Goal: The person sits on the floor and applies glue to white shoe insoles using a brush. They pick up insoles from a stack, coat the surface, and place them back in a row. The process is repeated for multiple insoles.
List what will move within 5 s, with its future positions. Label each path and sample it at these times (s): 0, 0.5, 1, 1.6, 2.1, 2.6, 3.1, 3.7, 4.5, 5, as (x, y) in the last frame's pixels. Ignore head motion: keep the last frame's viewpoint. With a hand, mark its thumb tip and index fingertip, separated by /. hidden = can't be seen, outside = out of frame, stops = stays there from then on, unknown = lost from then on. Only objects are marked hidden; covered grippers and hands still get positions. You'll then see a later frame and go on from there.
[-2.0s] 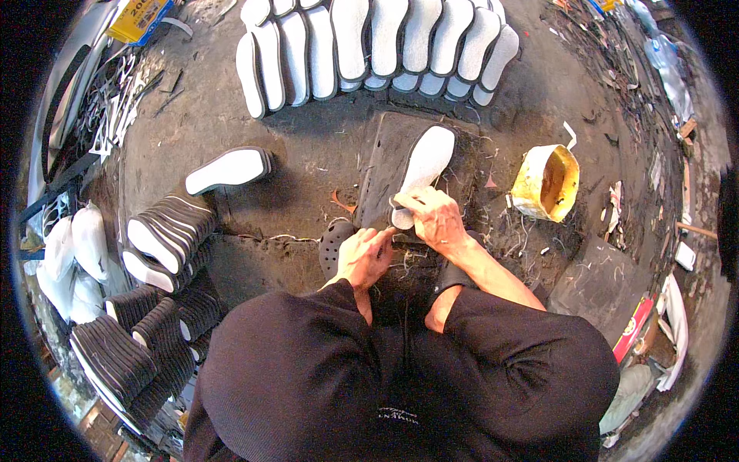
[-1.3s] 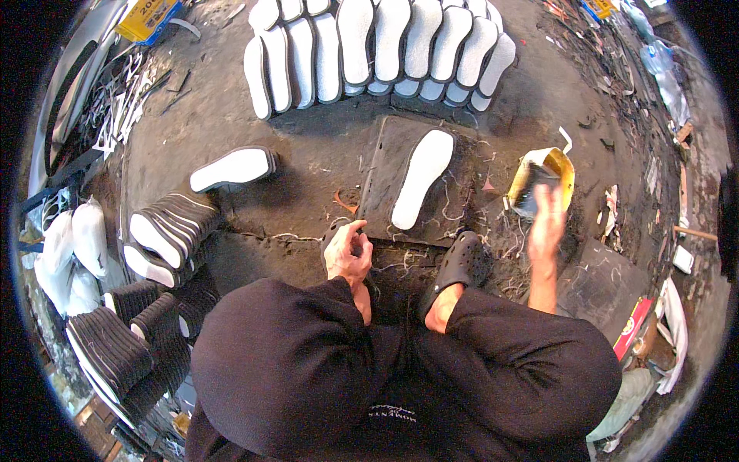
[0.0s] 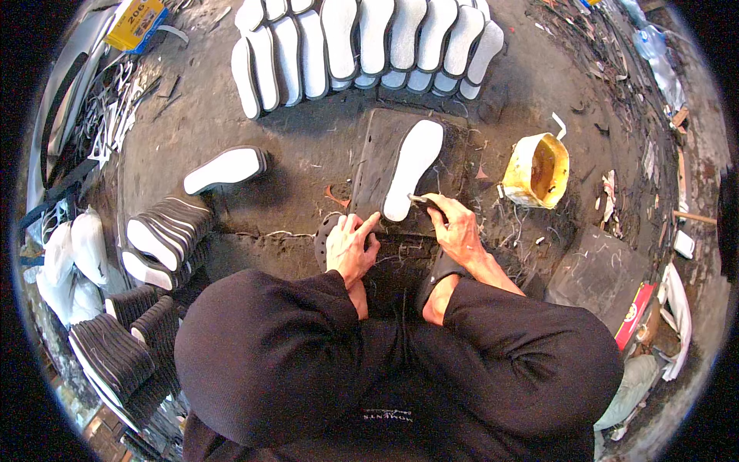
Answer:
flat dark glue brush: (425, 203) (395, 225) (405, 185) (409, 200) (494, 172) (505, 184) (503, 185) (573, 170) (521, 210) (434, 141)
white insole with dark edge: (412, 167) (412, 167) (412, 167) (412, 167) (412, 167) (367, 109) (309, 38) stops
white insole with dark edge: (223, 169) (223, 169) (223, 169) (223, 169) (223, 169) (223, 169) (223, 169) (234, 157) (407, 176) (405, 174)
left hand: (370, 238)/(375, 213) (366, 235)/(368, 213) (363, 234)/(362, 212) (362, 234)/(361, 213) (399, 229)/(380, 181) (360, 173)/(326, 133) (328, 88)/(287, 71) (226, 180)/(216, 143) (398, 233)/(389, 188) (392, 239)/(392, 198)
right hand: (429, 215)/(424, 199) (403, 238)/(395, 222) (401, 188)/(402, 178) (415, 212)/(410, 196) (500, 173)/(505, 164) (516, 181)/(518, 177) (515, 184)/(512, 178) (567, 167)/(577, 163) (527, 200)/(522, 188) (426, 143)/(431, 131)

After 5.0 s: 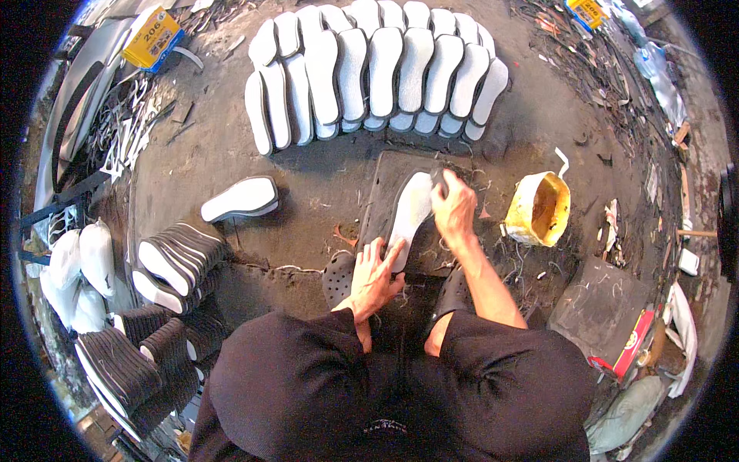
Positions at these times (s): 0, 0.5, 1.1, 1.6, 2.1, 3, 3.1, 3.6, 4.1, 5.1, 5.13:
flat dark glue brush: (439, 182) (433, 178) (419, 223) (407, 176) (397, 216) (514, 243) (457, 224) (409, 244) (503, 218) (548, 194) (555, 194)
white insole with dark edge: (410, 216) (412, 216) (411, 211) (411, 214) (411, 212) (411, 212) (411, 212) (411, 212) (412, 209) (294, 86) (294, 86)
white insole with dark edge: (239, 198) (239, 198) (239, 198) (239, 198) (239, 198) (239, 198) (239, 198) (239, 198) (239, 198) (220, 210) (238, 203)
left hand: (396, 277)/(397, 238) (399, 279)/(403, 238) (390, 274)/(389, 239) (391, 270)/(392, 239) (375, 265)/(376, 242) (358, 258)/(357, 240) (357, 258)/(356, 239) (358, 255)/(355, 237) (406, 264)/(389, 219) (230, 220)/(220, 186) (228, 223)/(220, 188)
right hand: (431, 185)/(435, 173) (445, 192)/(428, 179) (433, 235)/(418, 222) (412, 189)/(401, 180) (412, 223)/(398, 215) (515, 242)/(519, 225) (467, 241)/(464, 222) (419, 260)/(408, 244) (504, 224)/(512, 214) (556, 197)/(564, 188) (555, 192)/(562, 182)

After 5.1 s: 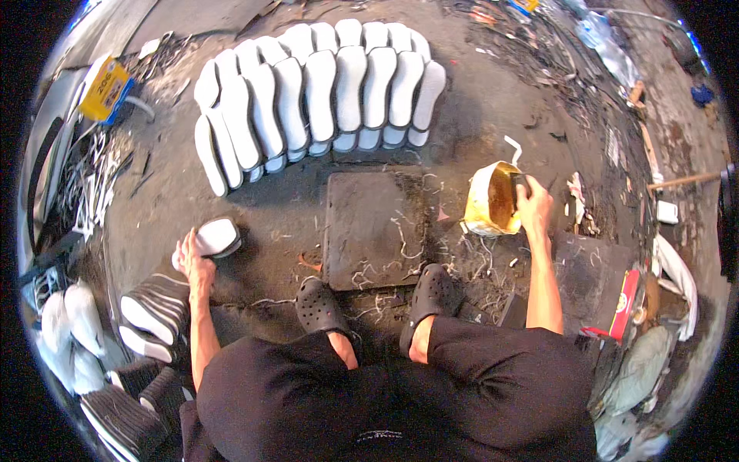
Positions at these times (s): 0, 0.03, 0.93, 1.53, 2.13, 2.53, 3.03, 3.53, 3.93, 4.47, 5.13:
flat dark glue brush: (521, 189) (528, 189) (408, 215) (402, 191) (409, 212) (411, 206) (404, 176) (371, 281) (531, 207) (513, 241) (527, 185)
white insole with dark edge: (208, 241) (224, 233) (393, 231) (392, 229) (392, 222) (391, 222) (394, 221) (394, 223) (393, 221) (240, 135) (264, 117)
left hand: (218, 250)/(205, 219) (217, 253)/(206, 220) (396, 282)/(387, 246) (381, 292)/(381, 256) (375, 283)/(374, 249) (381, 281)/(373, 249) (384, 279)/(376, 248) (334, 274)/(327, 256) (394, 275)/(374, 234) (268, 168)/(228, 163) (228, 250)/(222, 213)
right hand: (528, 191)/(536, 181) (528, 187)/(534, 176) (413, 209)/(421, 212) (416, 196)/(399, 187) (420, 220)/(406, 208) (410, 208)/(415, 197) (412, 176)/(399, 170) (387, 283)/(370, 276) (528, 206)/(533, 191) (518, 239)/(522, 226) (525, 185)/(531, 175)

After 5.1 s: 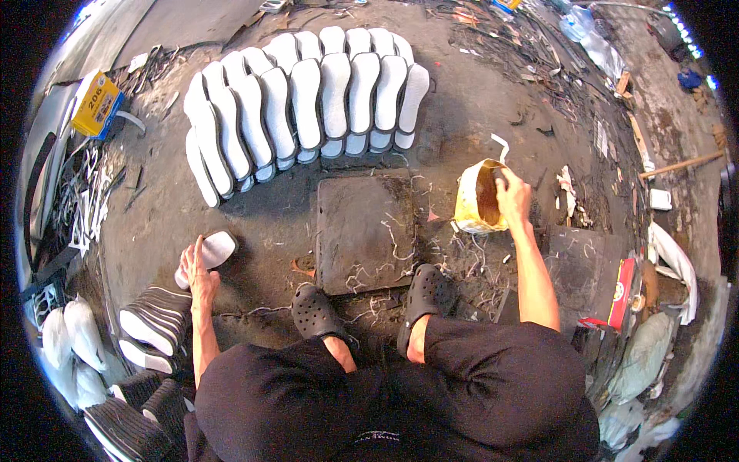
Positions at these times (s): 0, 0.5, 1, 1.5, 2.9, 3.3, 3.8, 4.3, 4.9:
flat dark glue brush: (499, 179) (485, 248) (380, 207) (371, 192) (341, 220) (351, 228) (445, 210) (401, 242) (425, 223)
white insole with dark edge: (207, 256) (355, 226) (364, 238) (369, 236) (359, 241) (363, 231) stops
left hand: (208, 273)/(198, 237) (374, 244)/(355, 216) (366, 300)/(357, 260) (369, 299)/(363, 260) (358, 292)/(351, 258) (350, 291)/(349, 262) (318, 291)/(312, 275) (320, 290)/(315, 272) (359, 286)/(335, 258)
right hand: (497, 179)/(502, 168) (492, 241)/(494, 231) (379, 212)/(386, 199) (387, 192)/(369, 188) (354, 219)/(340, 222) (364, 230)/(350, 227) (453, 209)/(448, 201) (419, 255)/(405, 240) (426, 228)/(424, 214)

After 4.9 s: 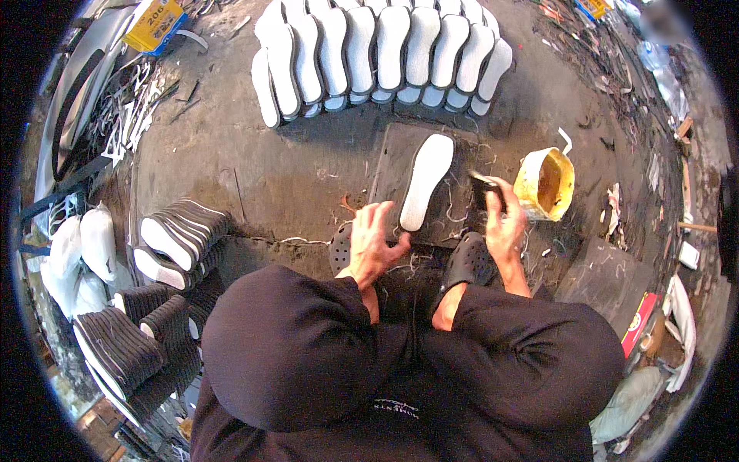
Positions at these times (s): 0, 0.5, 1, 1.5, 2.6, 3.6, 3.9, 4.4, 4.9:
flat dark glue brush: (488, 188) (522, 214) (510, 210) (536, 200) (533, 200) (528, 195) stops
white insole with dark edge: (426, 179) (360, 135) (261, 81) stops
bunch of white dark-edged insoles: (174, 237) (174, 237) (174, 237) (174, 237) (177, 217) (170, 253) (168, 253) (166, 252) (163, 262)
left hand: (404, 236)/(389, 201) (355, 199)/(330, 165) (284, 120)/(248, 114) (257, 244)/(255, 246) (186, 216)/(212, 216) (192, 229)/(205, 233) (190, 230)/(205, 231) (184, 236)/(206, 239) (185, 250)/(204, 261)
right hand: (489, 193)/(490, 179) (516, 210)/(527, 203) (515, 210)/(525, 202) (545, 199)/(553, 193) (539, 199)/(546, 192) (534, 188)/(537, 182) stops

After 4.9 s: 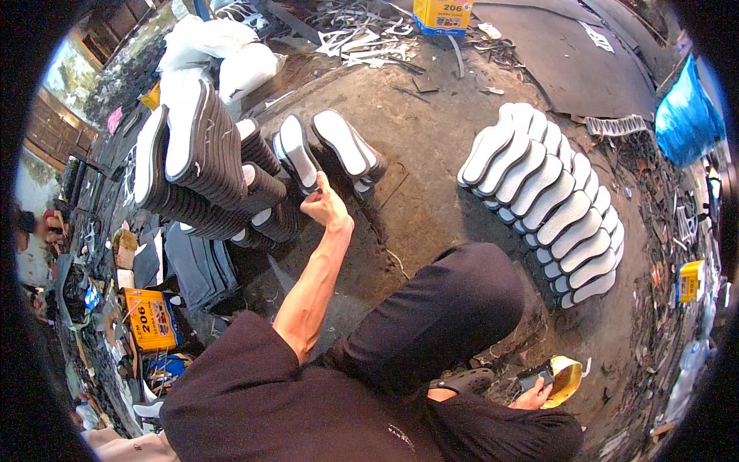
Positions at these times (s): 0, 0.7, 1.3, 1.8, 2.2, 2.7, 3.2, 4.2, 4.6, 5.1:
flat dark glue brush: (533, 379) (532, 379) (531, 379) (532, 380) (533, 373) (537, 380) (534, 379) (568, 386) (561, 386) (559, 347)
bunch of white dark-edged insoles: (299, 154) (305, 151) (304, 152) (334, 220) (413, 232) (423, 216) stops
white insole with dark edge: hidden hidden hidden (311, 167) (311, 167) (311, 167) (311, 162) (446, 197) (462, 194) (538, 323)
left hand: (321, 170)/(317, 191) (319, 172)/(318, 175) (307, 180)/(315, 176) (322, 277)/(327, 267) (374, 259)/(375, 244) (386, 230)/(369, 201) (318, 175)/(307, 187) (398, 195)/(399, 165) (407, 205)/(410, 175) (472, 335)/(492, 313)
right hand: (543, 377)/(548, 378) (541, 376)/(547, 377) (540, 376)/(546, 379) (540, 377)/(547, 378) (541, 371)/(547, 371) (545, 380)/(552, 383) (541, 378)/(548, 381) (571, 383)/(579, 382) (566, 387)/(569, 387) (564, 351)/(562, 347)

